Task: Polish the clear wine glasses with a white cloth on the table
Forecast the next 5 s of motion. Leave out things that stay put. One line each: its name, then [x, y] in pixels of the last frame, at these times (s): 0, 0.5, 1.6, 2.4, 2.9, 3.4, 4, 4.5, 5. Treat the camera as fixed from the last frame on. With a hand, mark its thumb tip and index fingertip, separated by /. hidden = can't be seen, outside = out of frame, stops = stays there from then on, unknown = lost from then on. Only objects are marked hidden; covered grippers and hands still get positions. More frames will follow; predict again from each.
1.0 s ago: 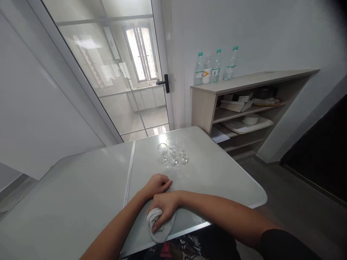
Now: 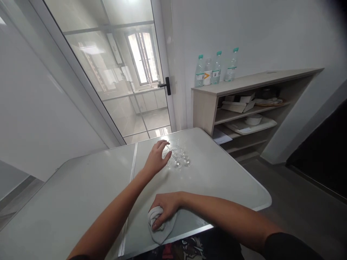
white cloth: [160, 225] [161, 225] [161, 226] [174, 209] hidden hidden [171, 182] [170, 173] [173, 167]
clear wine glass: [167, 155] hidden hidden hidden hidden hidden hidden hidden [98, 195]
bunch of clear wine glasses: [180, 155] [180, 155] [178, 157] [145, 163] [113, 169] [103, 180] [101, 181] [94, 183] [94, 183]
left hand: [171, 153]/[172, 146] [178, 149]/[186, 143] [170, 152]/[178, 154] [138, 160]/[141, 160] [108, 170]/[106, 164] [110, 163]/[102, 168] [95, 182]/[98, 175] [93, 194]/[81, 201] [108, 189]/[98, 192]
right hand: [157, 234]/[155, 225] [157, 234]/[155, 225] [157, 235]/[156, 226] [165, 218]/[161, 212] unknown

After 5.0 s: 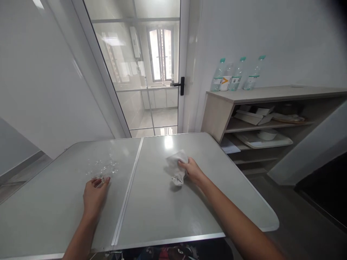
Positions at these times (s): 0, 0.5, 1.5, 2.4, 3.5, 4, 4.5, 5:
white cloth: [177, 168] [194, 148] [174, 169] [176, 168] [174, 167] [175, 167] stops
clear wine glass: [99, 181] [99, 182] [169, 171] [171, 171] [171, 171] [172, 172] [173, 173] [173, 175]
left hand: [110, 177]/[100, 178] [106, 179]/[107, 180] [165, 177]/[167, 172] [167, 176]/[165, 180] [168, 177]/[167, 175] [167, 177]/[168, 169] [170, 178]/[166, 183] [171, 179]/[167, 186]
right hand: [178, 161]/[179, 161] [188, 155]/[192, 151] [174, 165]/[169, 156] [174, 167]/[168, 159] [174, 162]/[170, 160] [176, 160]/[175, 161] [175, 166]/[169, 164] [175, 163]/[171, 163]

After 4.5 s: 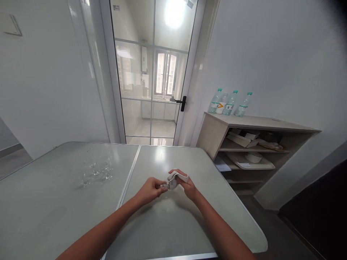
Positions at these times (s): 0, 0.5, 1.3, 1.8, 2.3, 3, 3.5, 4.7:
white cloth: [177, 178] [177, 177] [175, 182] [190, 166] [175, 173] [170, 182] hidden [170, 177]
clear wine glass: [171, 184] [172, 186] [171, 187] [166, 175] [169, 175] [166, 185] [165, 173] [163, 178]
left hand: [168, 189]/[163, 194] [170, 190]/[164, 198] [167, 192]/[159, 195] [166, 183]/[163, 190] [165, 180]/[166, 189] [163, 192]/[163, 194] [163, 178]/[157, 187] [167, 181]/[166, 176]
right hand: [175, 176]/[169, 174] [175, 174]/[171, 174] [176, 178]/[170, 176] [192, 164]/[190, 160] [178, 171]/[170, 169] [168, 183]/[168, 186] unknown

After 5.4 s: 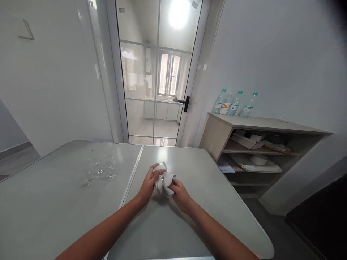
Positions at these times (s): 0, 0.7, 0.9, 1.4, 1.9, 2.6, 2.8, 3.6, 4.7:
white cloth: [165, 181] [160, 196] [161, 194] [170, 203] [170, 203] [165, 195] [173, 200] hidden [174, 181]
clear wine glass: [160, 174] [161, 174] [162, 174] [163, 174] [163, 175] [162, 175] [164, 175] [165, 179] [171, 194]
left hand: [160, 172]/[160, 166] [160, 174]/[161, 166] [162, 176]/[160, 166] [159, 172]/[163, 169] [159, 172]/[162, 169] [161, 174]/[161, 168] [160, 173]/[162, 169] [160, 183]/[155, 168] [170, 203]/[175, 189]
right hand: [165, 183]/[164, 183] [164, 183]/[161, 187] [164, 185]/[163, 189] [164, 187]/[164, 192] [165, 187]/[164, 192] [166, 186]/[168, 189] [166, 185]/[167, 190] unknown

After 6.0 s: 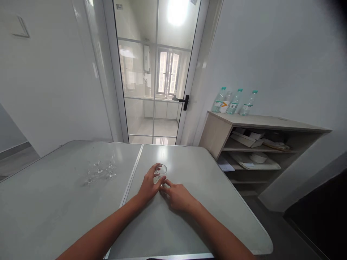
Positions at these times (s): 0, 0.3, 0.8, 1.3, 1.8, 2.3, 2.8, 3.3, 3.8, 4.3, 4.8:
white cloth: hidden hidden [176, 185] [189, 183] [192, 185] [189, 184] [172, 187] [175, 204] [174, 201] [172, 190] [163, 197]
clear wine glass: [161, 174] [161, 173] [177, 164] [192, 162] [195, 160] [197, 162] stops
clear wine glass: [111, 168] [111, 168] [111, 168] [111, 168] [118, 166] [120, 165] [141, 167] [166, 180] [167, 174] [157, 168] [156, 168]
left hand: [164, 177]/[162, 165] [163, 176]/[160, 163] [144, 162]/[144, 154] [131, 159]/[130, 154] [125, 164]/[132, 159] [125, 165]/[133, 162] [137, 168]/[148, 167] [167, 192]/[172, 189] [165, 178]/[165, 170] [157, 172]/[154, 164] [157, 171]/[154, 164]
right hand: [172, 200]/[159, 189] [171, 199]/[159, 187] [181, 193]/[174, 177] [192, 183]/[188, 175] [192, 182]/[189, 172] [191, 180]/[188, 175] [173, 187]/[166, 176] [164, 189]/[162, 191] [165, 190]/[159, 183] [174, 181]/[173, 181] [172, 192]/[167, 187]

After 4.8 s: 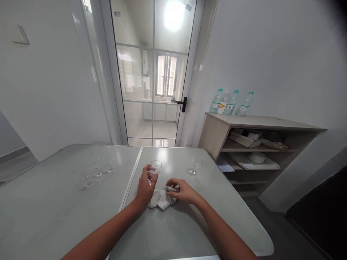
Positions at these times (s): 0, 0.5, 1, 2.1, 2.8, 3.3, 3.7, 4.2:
white cloth: [163, 199] [165, 186] [169, 191] [172, 193] [173, 192] [173, 190] [172, 181] [172, 187]
clear wine glass: [155, 170] [155, 170] [154, 169] [167, 189] [165, 184] [167, 181] [165, 182] [166, 186]
left hand: [156, 173]/[153, 167] [155, 173]/[152, 166] [155, 172]/[151, 165] [166, 190]/[170, 178] [164, 187]/[168, 177] [164, 186]/[169, 177] [166, 188]/[168, 176] [166, 190]/[169, 181]
right hand: [171, 194]/[167, 190] [176, 180]/[174, 182] [174, 183]/[173, 178] [170, 195]/[166, 174] [176, 193]/[163, 181] [175, 190]/[168, 171] [180, 189]/[167, 173] [178, 191]/[167, 172]

